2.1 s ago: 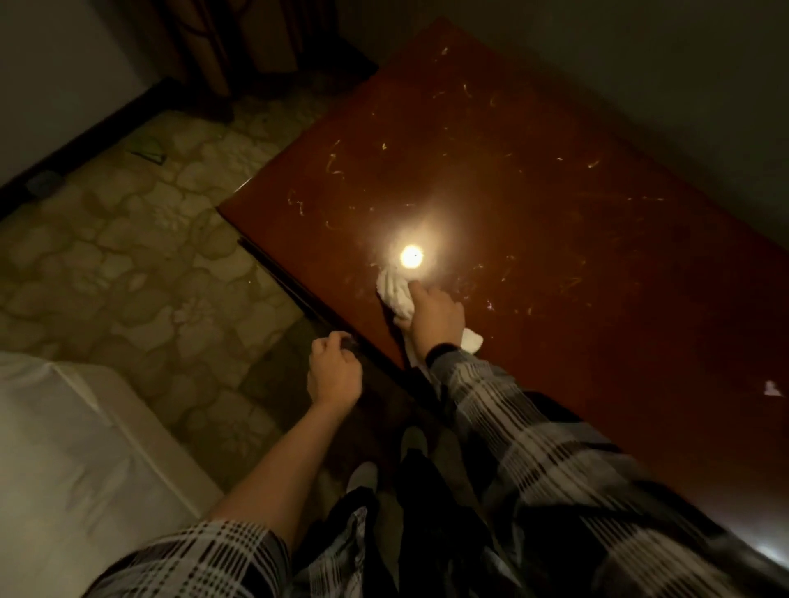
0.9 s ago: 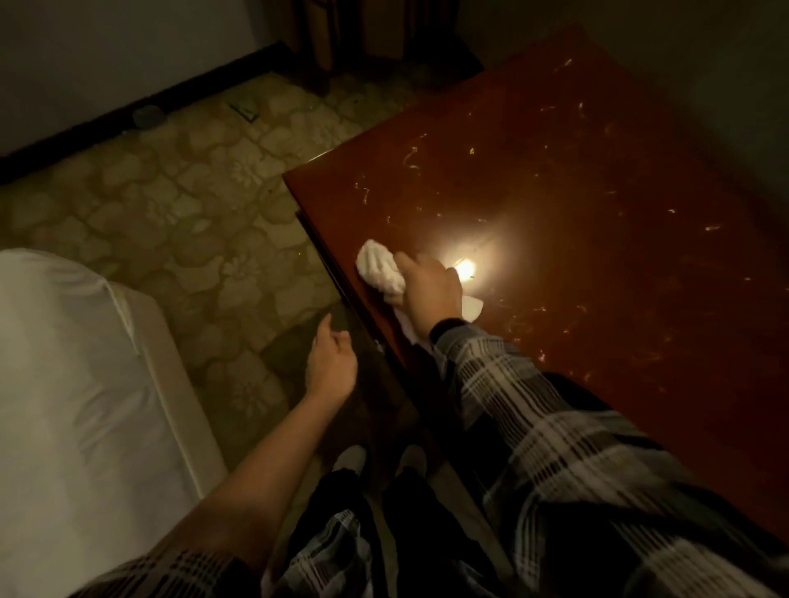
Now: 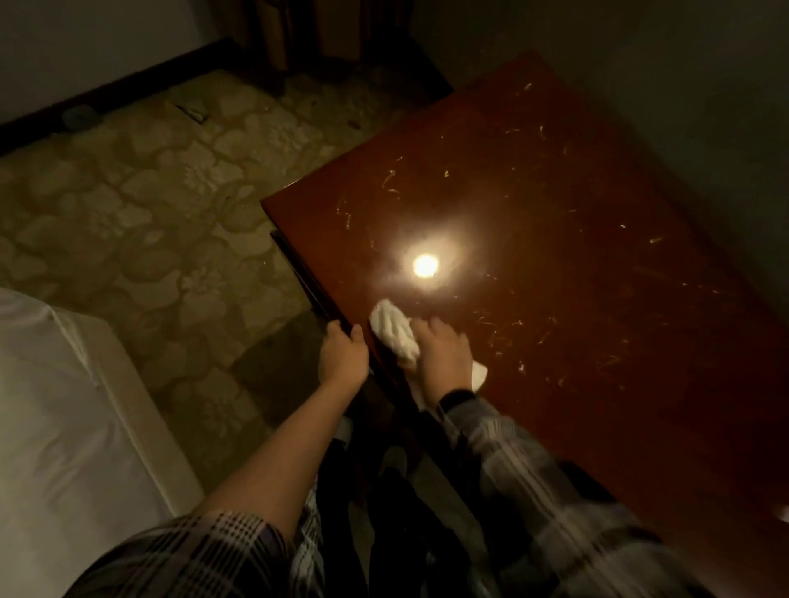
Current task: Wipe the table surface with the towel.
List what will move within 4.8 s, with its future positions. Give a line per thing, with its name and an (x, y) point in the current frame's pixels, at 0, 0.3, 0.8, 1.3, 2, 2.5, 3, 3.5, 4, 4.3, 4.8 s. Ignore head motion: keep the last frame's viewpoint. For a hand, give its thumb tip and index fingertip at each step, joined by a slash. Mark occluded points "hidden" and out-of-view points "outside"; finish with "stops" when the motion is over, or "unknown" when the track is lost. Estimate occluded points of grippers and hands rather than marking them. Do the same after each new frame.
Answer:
white towel: (399, 335) (403, 286) (339, 283) (388, 327) (472, 313) (490, 344) (500, 388) (523, 410) (563, 381) (586, 368) (610, 387)
left hand: (352, 323)/(337, 320) (356, 322)/(342, 326) (277, 320)/(299, 326) (334, 317)/(323, 298) (430, 329)/(417, 286) (449, 329)/(432, 284) (450, 337)/(432, 292) (502, 360)/(502, 309) (527, 361)/(504, 313) (543, 367)/(509, 319) (606, 368)/(509, 322)
right hand: (404, 352)/(408, 319) (399, 298)/(413, 278) (343, 298)/(347, 275) (406, 342)/(401, 313) (468, 332)/(484, 310) (485, 366)/(504, 336) (500, 409)/(515, 383) (512, 435)/(534, 407) (558, 399)/(578, 375) (580, 382)/(600, 361) (605, 400)/(624, 375)

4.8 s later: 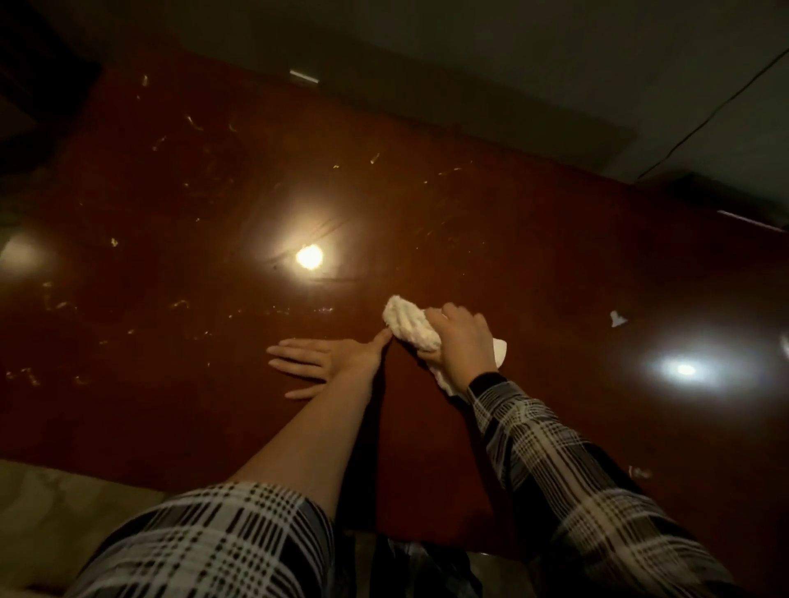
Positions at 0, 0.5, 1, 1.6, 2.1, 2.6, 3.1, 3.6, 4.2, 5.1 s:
white towel: (417, 328) (425, 300) (458, 305) (451, 251) (469, 162) (466, 160) (447, 209) (455, 189) (426, 184) (425, 132)
left hand: (394, 321)/(280, 347) (395, 322)/(280, 349) (447, 305)/(333, 323) (463, 283)/(351, 240) (462, 294)/(375, 218) (463, 295)/(375, 220) (465, 294)/(375, 219) (464, 293)/(375, 218) (461, 296)/(375, 220) (374, 233)/(275, 183)
right hand: (418, 344)/(422, 307) (424, 318)/(432, 285) (461, 323)/(465, 288) (454, 268)/(457, 238) (469, 178)/(476, 152) (463, 177)/(472, 154) (450, 227)/(452, 199) (457, 203)/(461, 177) (426, 200)/(435, 174) (416, 145)/(437, 124)

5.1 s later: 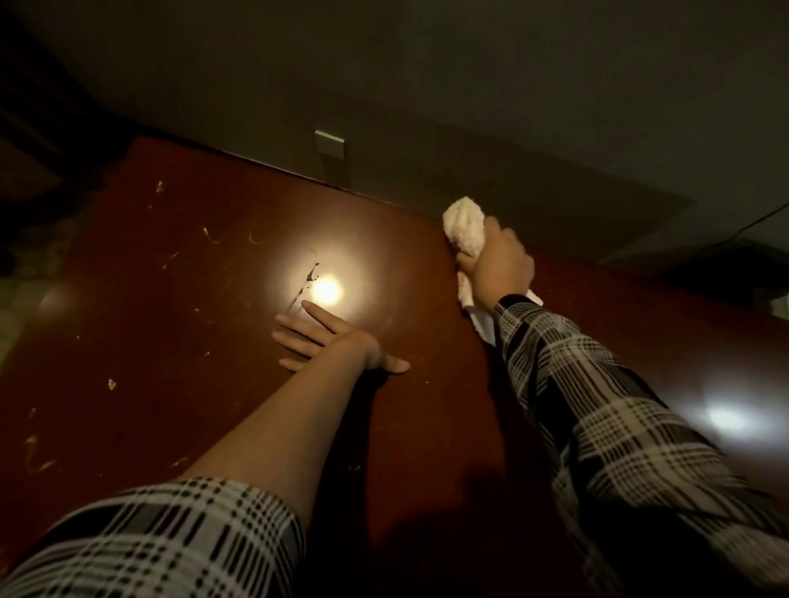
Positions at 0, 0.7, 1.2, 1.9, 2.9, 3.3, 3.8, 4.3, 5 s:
white towel: (469, 238) (490, 246) (565, 309) (532, 277) (487, 224) (411, 315) (433, 293) (446, 342) (420, 445)
left hand: (410, 364)/(298, 305) (411, 366)/(299, 306) (433, 373)/(325, 295) (460, 381)/(365, 287) (468, 363)/(363, 289) (380, 346)/(308, 322) (383, 338)/(311, 320) (334, 349)/(301, 326) (253, 476)/(245, 441)
right hand: (459, 253)/(482, 229) (476, 251)/(497, 237) (550, 310)/(577, 308) (519, 286)/(549, 277) (472, 243)/(493, 222) (405, 337)/(414, 301) (426, 315)/(444, 287) (439, 361)/(458, 337) (401, 459)/(434, 434)

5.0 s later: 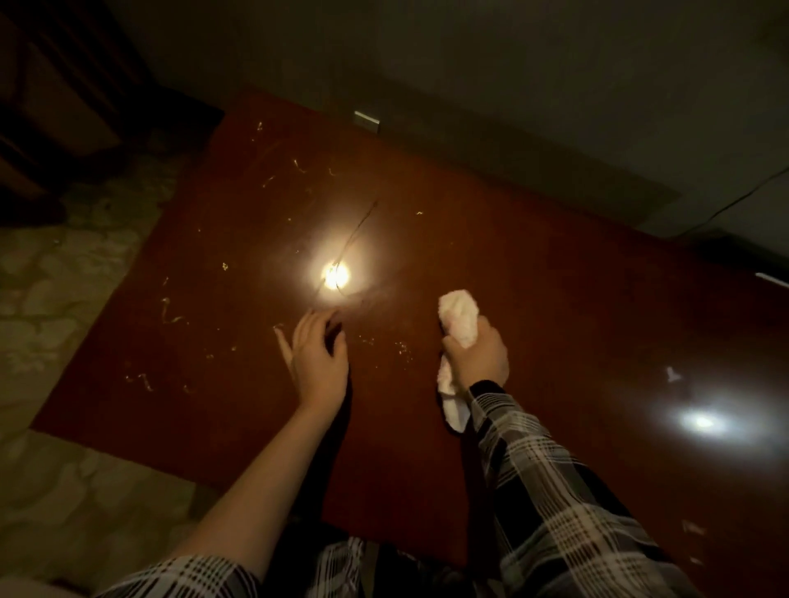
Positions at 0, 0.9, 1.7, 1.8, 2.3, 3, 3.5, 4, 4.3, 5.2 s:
white towel: (459, 329) (390, 354) (344, 395) (344, 393) (251, 513) (341, 378) (229, 350) (256, 358) (207, 343) (49, 407)
left hand: (339, 331)/(334, 306) (245, 410)/(185, 388) (215, 433)/(149, 429) (210, 441)/(147, 433) (197, 498)/(128, 496) (201, 476)/(142, 463) (193, 429)/(131, 450) (190, 437)/(119, 454) (126, 420)/(129, 441) outside/(47, 424)
right hand: (445, 336)/(468, 324) (377, 366)/(405, 351) (332, 411)/(358, 391) (331, 410)/(360, 391) (247, 547)/(258, 501) (328, 394)/(359, 373) (215, 361)/(247, 344) (238, 376)/(272, 355) (197, 356)/(222, 330) (39, 427)/(54, 386)

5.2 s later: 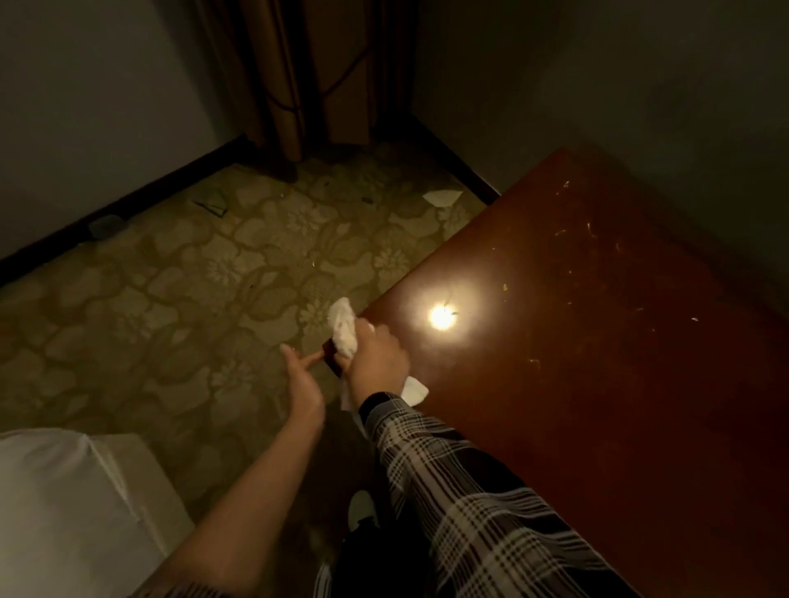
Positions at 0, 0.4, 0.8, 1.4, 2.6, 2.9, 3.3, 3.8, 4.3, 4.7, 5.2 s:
white towel: (346, 338) (419, 349) (334, 337) (343, 333) (460, 389) (493, 348) (379, 407) (400, 375) (450, 325) (460, 274) (467, 231)
left hand: (280, 345)/(322, 347) (254, 350)/(290, 356) (242, 380)/(268, 382) (233, 399)/(262, 394) (434, 306)/(391, 288) (430, 301)/(394, 295) (379, 291)/(369, 288) (379, 290)/(389, 301) (388, 268)/(384, 260) (376, 268)/(364, 267) (378, 267)/(363, 269)
right hand: (337, 351)/(353, 323) (409, 359)/(425, 338) (330, 353)/(342, 325) (340, 348)/(351, 323) (459, 426)/(469, 385) (488, 363)/(508, 338) (373, 426)/(392, 399) (386, 393)/(413, 373) (444, 341)/(464, 314) (468, 290)/(479, 260) (461, 243)/(482, 228)

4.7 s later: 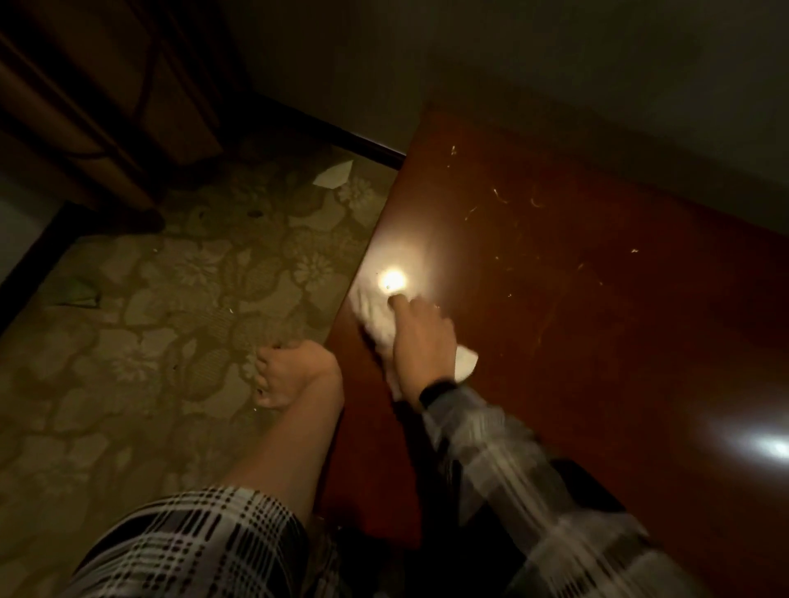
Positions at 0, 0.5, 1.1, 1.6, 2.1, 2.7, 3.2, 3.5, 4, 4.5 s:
white towel: (380, 323) (367, 265) (360, 256) (353, 253) (376, 303) (396, 318) (428, 334) (466, 274) (502, 373) (350, 392)
left hand: (283, 352)/(270, 353) (284, 349)/(270, 354) (280, 345)/(270, 350) (283, 349)/(271, 363) (285, 346)/(265, 352) (326, 276)/(315, 280) (361, 285)/(348, 261) (385, 313)/(373, 285) (355, 338)/(346, 312) (308, 317)/(323, 314)
right hand: (397, 338)/(394, 297) (366, 283)/(382, 253) (360, 274)/(374, 243) (355, 270)/(363, 239) (369, 321)/(388, 287) (396, 347)/(403, 307) (424, 365)/(437, 318) (475, 290)/(481, 258) (494, 394)/(517, 361) (338, 430)/(365, 384)

